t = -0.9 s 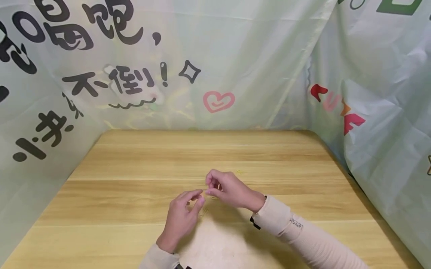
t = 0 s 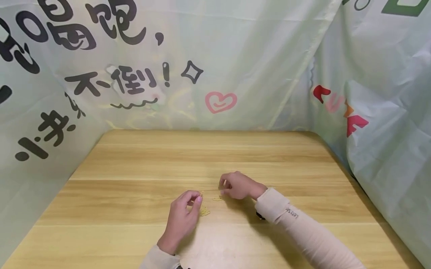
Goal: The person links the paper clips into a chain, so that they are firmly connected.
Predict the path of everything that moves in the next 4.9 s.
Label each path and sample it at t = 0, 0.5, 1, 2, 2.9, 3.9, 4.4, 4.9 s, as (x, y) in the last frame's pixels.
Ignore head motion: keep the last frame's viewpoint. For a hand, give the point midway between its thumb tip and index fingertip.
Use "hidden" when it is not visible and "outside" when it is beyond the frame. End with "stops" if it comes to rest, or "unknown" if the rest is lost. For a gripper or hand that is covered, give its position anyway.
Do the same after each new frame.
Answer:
yellow paper clip: (221, 196) (221, 196) (219, 194) (215, 178) (218, 176) (212, 186) (210, 189) (208, 193)
right hand: (224, 190) (225, 200) (223, 191) (219, 178) (221, 173) (217, 185) (214, 187) (210, 191)

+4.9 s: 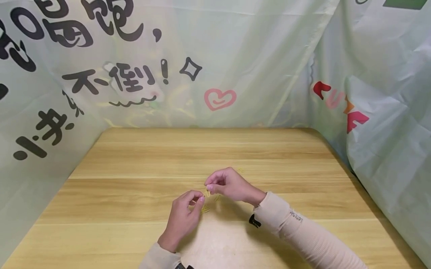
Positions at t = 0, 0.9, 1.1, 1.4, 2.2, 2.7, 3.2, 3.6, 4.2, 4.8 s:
yellow paper clip: (218, 198) (218, 198) (218, 198) (218, 198) (218, 198) (218, 186) (215, 177) (208, 190) stops
right hand: (209, 189) (215, 186) (212, 185) (206, 187) (221, 199) (221, 190) (216, 180) (210, 193) (207, 193) (212, 192)

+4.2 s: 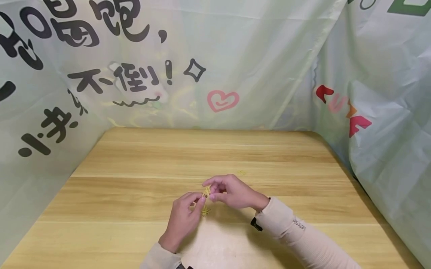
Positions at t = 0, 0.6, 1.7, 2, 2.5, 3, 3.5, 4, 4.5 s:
yellow paper clip: (242, 173) (242, 173) (242, 173) (242, 173) (242, 173) (242, 173) (243, 173) (236, 169) (225, 182)
right hand: (209, 193) (214, 193) (240, 173) (244, 172) (253, 174) (252, 176) (252, 176) (239, 170) (229, 179)

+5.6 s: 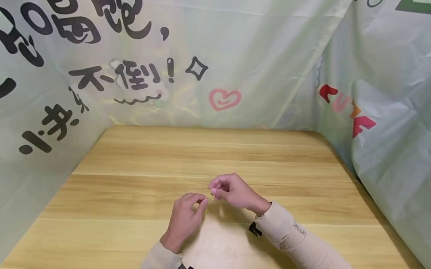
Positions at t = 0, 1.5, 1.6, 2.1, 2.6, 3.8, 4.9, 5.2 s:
yellow paper clip: hidden hidden hidden hidden hidden (224, 177) (209, 190) (210, 188)
left hand: (210, 202) (209, 202) (210, 202) (213, 201) (211, 203) (207, 199) stops
right hand: (214, 193) (216, 193) (217, 192) (213, 193) (228, 173) (225, 179) (212, 193) (213, 191)

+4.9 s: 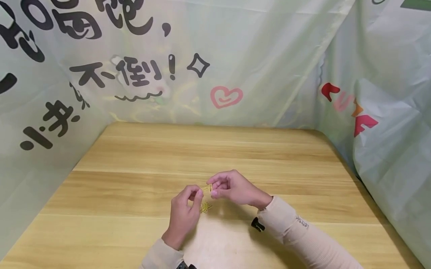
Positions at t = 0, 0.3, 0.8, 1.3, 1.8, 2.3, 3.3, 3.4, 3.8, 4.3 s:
yellow paper clip chain: (205, 205) (205, 205) (207, 202) (213, 188) (220, 169) (230, 152) (244, 152) (241, 152) (224, 156) (212, 164)
yellow paper clip: (210, 188) (211, 186) (213, 182) (221, 166) hidden hidden hidden hidden hidden hidden
left hand: (204, 193) (207, 194) (212, 196) (224, 187) (229, 189) (227, 194) (205, 177) (210, 170) (236, 146) (218, 139)
right hand: (213, 191) (214, 189) (218, 183) (224, 160) (230, 136) (246, 106) (260, 120) (252, 122) (234, 136) (208, 201)

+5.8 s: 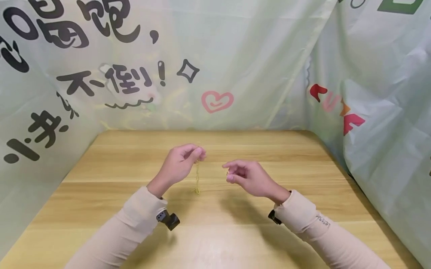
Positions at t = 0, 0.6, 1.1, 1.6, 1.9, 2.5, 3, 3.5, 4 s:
yellow paper clip chain: (197, 178) (203, 182) (205, 184) (220, 163) (227, 155) (240, 150) (241, 164) (239, 158) (233, 159)
yellow paper clip: (228, 173) (220, 159) (220, 156) (226, 138) (231, 116) (259, 90) (275, 126) (286, 128) (282, 147)
left hand: (207, 153) (219, 166) (220, 169) (231, 180) (230, 198) (218, 191) (199, 172) (192, 175) (188, 159)
right hand: (228, 175) (222, 162) (223, 158) (227, 137) (231, 115) (261, 89) (278, 124) (289, 126) (284, 144)

